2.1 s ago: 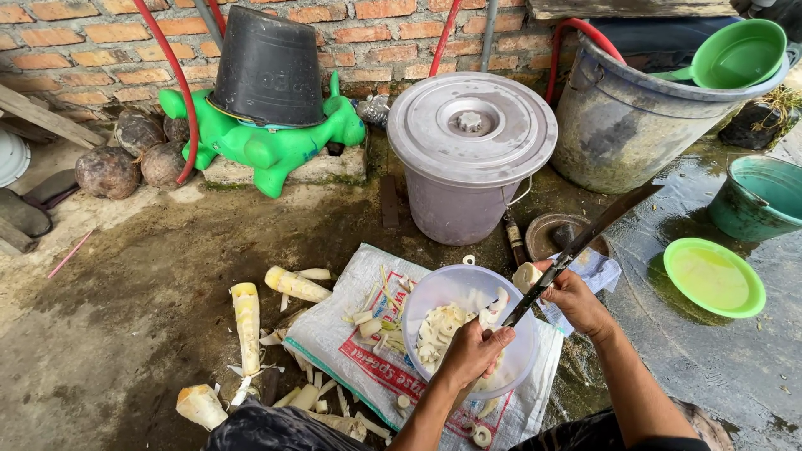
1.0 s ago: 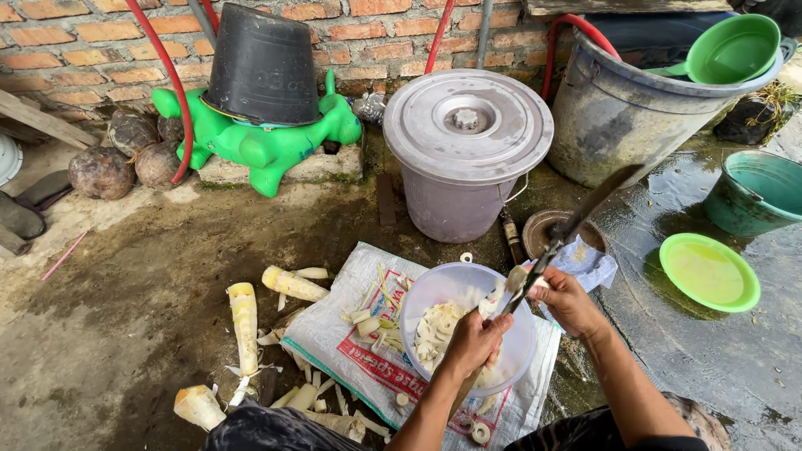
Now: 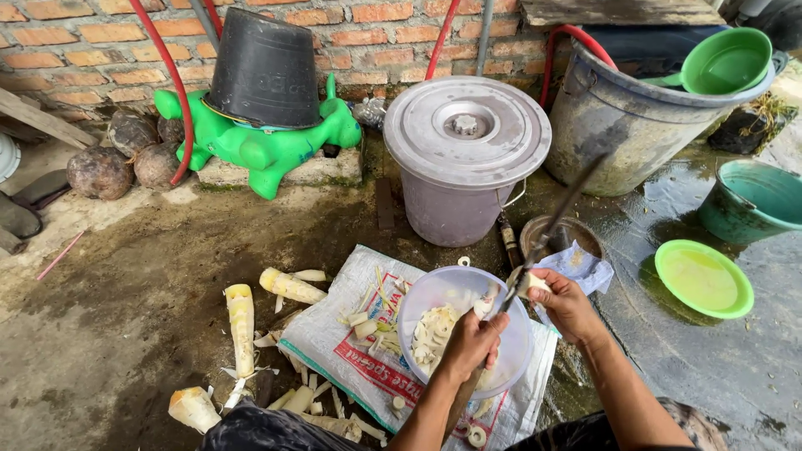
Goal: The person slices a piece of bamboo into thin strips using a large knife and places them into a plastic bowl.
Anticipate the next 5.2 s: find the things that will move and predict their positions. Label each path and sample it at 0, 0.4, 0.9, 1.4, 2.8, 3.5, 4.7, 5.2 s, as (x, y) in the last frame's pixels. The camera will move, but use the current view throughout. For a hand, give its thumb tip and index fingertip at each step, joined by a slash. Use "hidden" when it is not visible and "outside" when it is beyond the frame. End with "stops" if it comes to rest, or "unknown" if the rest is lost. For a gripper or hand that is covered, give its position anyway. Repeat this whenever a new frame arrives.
large machete with wooden handle: (516, 283) (517, 285) (511, 273) (556, 286) (536, 286) (535, 279) (523, 286) (533, 287)
short peeled bamboo piece: (529, 283) (529, 286) (531, 283) (546, 272) (531, 291) (526, 306) (534, 287) (533, 293)
left hand: (506, 316)/(499, 325) (509, 315)/(507, 325) (505, 294)/(502, 274) (519, 338)/(505, 305) (512, 324)/(504, 304) (518, 308)/(506, 328) (507, 321)/(506, 315) (510, 329)/(499, 343)
right hand: (531, 289)/(523, 274) (532, 293)/(522, 276) (539, 294)/(522, 266) (532, 282)/(542, 267) (524, 311)/(520, 294) (529, 331)/(516, 314) (526, 308)/(522, 283) (527, 313)/(523, 296)

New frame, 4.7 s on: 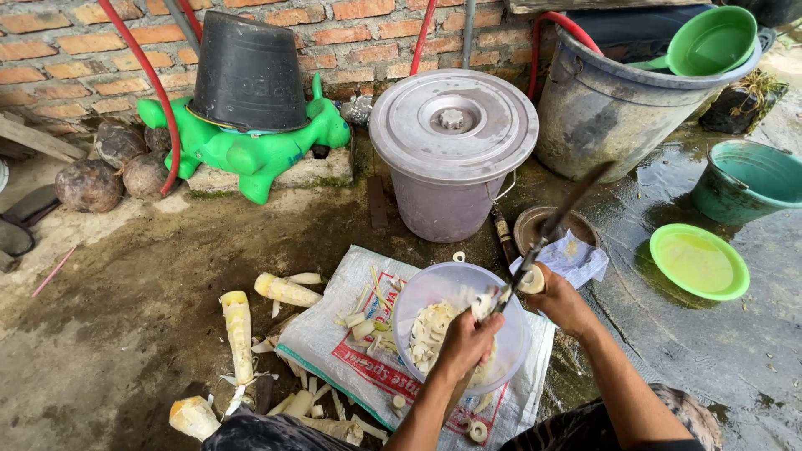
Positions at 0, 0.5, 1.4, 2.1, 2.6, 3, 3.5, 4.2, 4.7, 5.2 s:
large machete with wooden handle: (518, 279) (528, 280) (498, 270) (540, 278) (516, 270) (541, 274) (523, 271) (536, 272) (539, 272) (520, 271)
short peeled bamboo piece: (530, 279) (528, 285) (523, 280) (534, 265) (516, 298) (526, 272) (518, 296) (525, 270) (530, 266) (517, 297)
left hand: (502, 315)/(502, 308) (506, 323)/(495, 337) (489, 297)/(470, 267) (503, 330)/(492, 303) (498, 309)/(493, 297) (508, 331)/(501, 303) (504, 309)/(504, 301) (505, 323)/(501, 292) (507, 326)/(508, 300) (503, 306)/(505, 285)
right hand: (522, 300)/(518, 276) (523, 306)/(519, 288) (526, 290)/(513, 268) (518, 283)/(525, 269) (512, 326)/(501, 305) (519, 287)/(522, 271) (513, 318)/(505, 304) (517, 292)/(517, 278) (517, 280)/(524, 269) (510, 319)/(503, 303)

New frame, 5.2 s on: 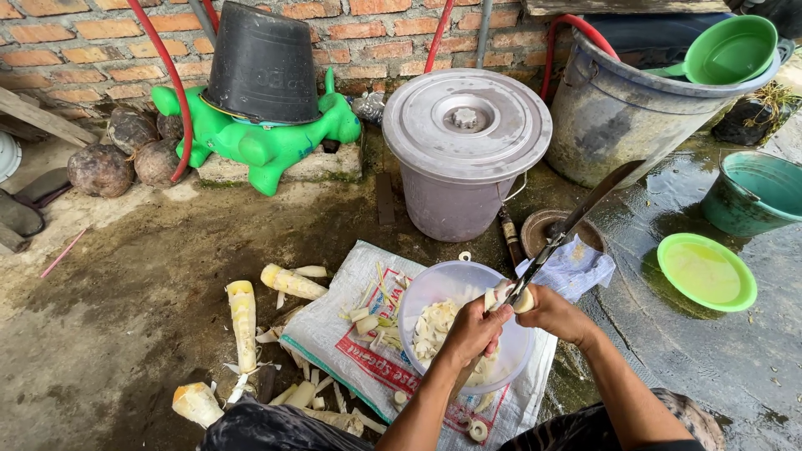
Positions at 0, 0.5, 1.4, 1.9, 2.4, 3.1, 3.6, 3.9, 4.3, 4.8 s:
large machete with wooden handle: (528, 273) (512, 277) (547, 281) (495, 274) (513, 282) (522, 269) (517, 268) (506, 277) (512, 274) (520, 271)
short peeled bamboo piece: (523, 299) (523, 287) (526, 289) (518, 299) (508, 277) (510, 285) (513, 288) (510, 289) (513, 284) (510, 281)
left hand: (510, 307)/(512, 287) (497, 311)/(481, 276) (508, 336)/(503, 301) (491, 298)/(479, 266) (512, 303)/(495, 267) (512, 309)/(501, 273) (509, 306)/(495, 272) (497, 300)/(478, 265) (506, 306)/(489, 271) (511, 306)/(498, 273)
right hand: (515, 321)/(509, 305) (518, 307)/(511, 287) (524, 313)/(514, 292) (513, 318)/(496, 295) (548, 250)/(507, 257) (536, 259)/(505, 269) (532, 260)/(508, 270) (515, 273)/(498, 263) (529, 261)/(505, 258) (532, 261)/(509, 261)

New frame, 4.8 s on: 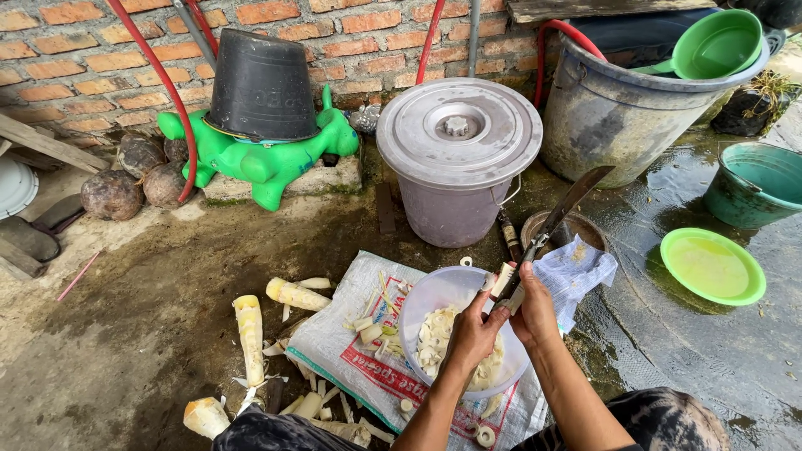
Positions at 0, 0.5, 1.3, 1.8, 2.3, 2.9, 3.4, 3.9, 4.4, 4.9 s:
large machete with wooden handle: (518, 273) (510, 275) (512, 279) (507, 282) (508, 295) (515, 291) (500, 287) (517, 293) (487, 286) (489, 304)
short peeled bamboo piece: (509, 284) (509, 293) (510, 296) (512, 300) (518, 314) (511, 288) (514, 296) (510, 293) hidden hidden
left hand: (510, 309)/(496, 276) (503, 312)/(493, 287) (507, 320)/(495, 287) (502, 320)/(493, 301) (505, 323)/(496, 299) (513, 320)/(503, 291) (496, 317)/(484, 296) (514, 322)/(506, 292) (484, 317)/(473, 311) (378, 317)/(373, 313)
right hand: (530, 263)/(507, 264) (519, 268)/(502, 269) (518, 271)/(501, 269) (514, 271)/(499, 278) (518, 289)/(509, 292) (532, 263)/(505, 273) (525, 267)/(510, 278) (517, 269)/(503, 277) (499, 270)/(508, 266) (489, 290)/(489, 291)

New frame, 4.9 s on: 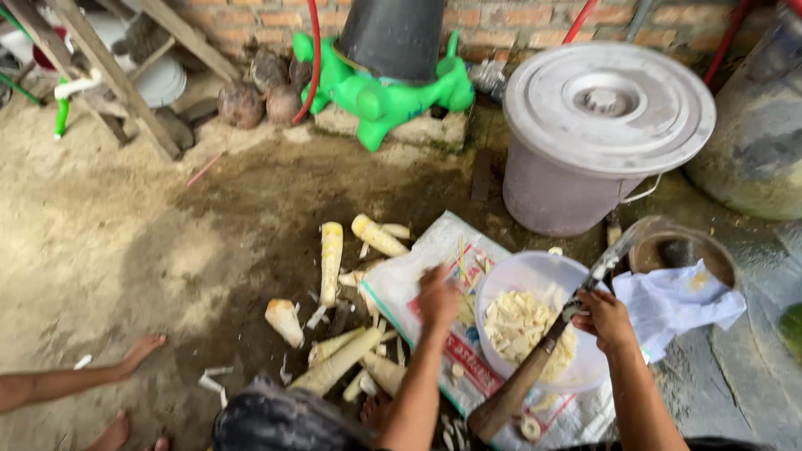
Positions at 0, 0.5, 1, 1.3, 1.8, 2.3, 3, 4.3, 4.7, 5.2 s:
large machete with wooden handle: (575, 304) (583, 294) (592, 307) (582, 310) (594, 319) (625, 307) (628, 303) (523, 211) (543, 195) (636, 293)
translucent plastic bowl: (545, 321) (545, 321) (545, 321) (545, 321) (545, 321) (533, 320) (451, 256) (459, 257) stops
thick tapered bamboo shoot: (385, 373) (399, 358) (413, 342) (422, 333) (534, 276) (604, 287) (613, 280) (641, 295) (607, 302) (645, 298)
right hand: (581, 290)/(578, 292) (585, 289)/(585, 294) (601, 294)/(596, 302) (593, 292)/(586, 292) (599, 276)/(588, 290) (649, 276)/(623, 271) (658, 274)/(639, 275) (694, 282)/(642, 260) (632, 299)/(611, 242) (670, 288)/(677, 241)

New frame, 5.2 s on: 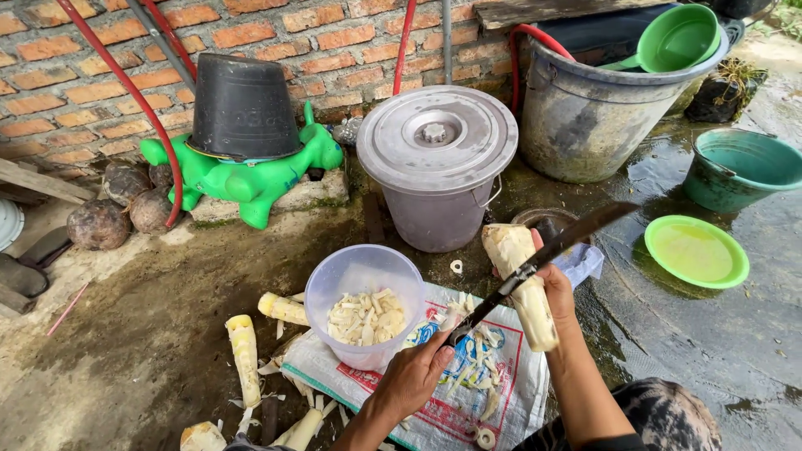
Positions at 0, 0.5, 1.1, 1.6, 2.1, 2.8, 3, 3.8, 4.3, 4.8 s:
large machete with wooden handle: (511, 286) (526, 309) (522, 320) (510, 298) (507, 305) (470, 328) (465, 334) (522, 330) (494, 317) (471, 327)
thick tapered bamboo shoot: (523, 286) (530, 277) (530, 295) (522, 290) (521, 299) (523, 353) (526, 345) (529, 320) (530, 331) (537, 339)
left hand: (451, 351)/(451, 324) (455, 373)/(464, 357) (458, 382)/(466, 363) (454, 366)/(460, 347) (453, 371)/(459, 356) (475, 332)/(472, 316) (465, 335)/(467, 325) (469, 402)/(476, 377) (464, 384)/(469, 361) (466, 345)/(466, 324)
right hand: (535, 271)/(529, 229) (549, 255)/(550, 224) (548, 271)/(544, 238) (539, 289)/(530, 244) (534, 272)/(529, 239) (515, 325)/(507, 297) (526, 313)/(509, 294) (538, 279)/(532, 262) (531, 289)/(529, 269) (528, 304)/(518, 279)

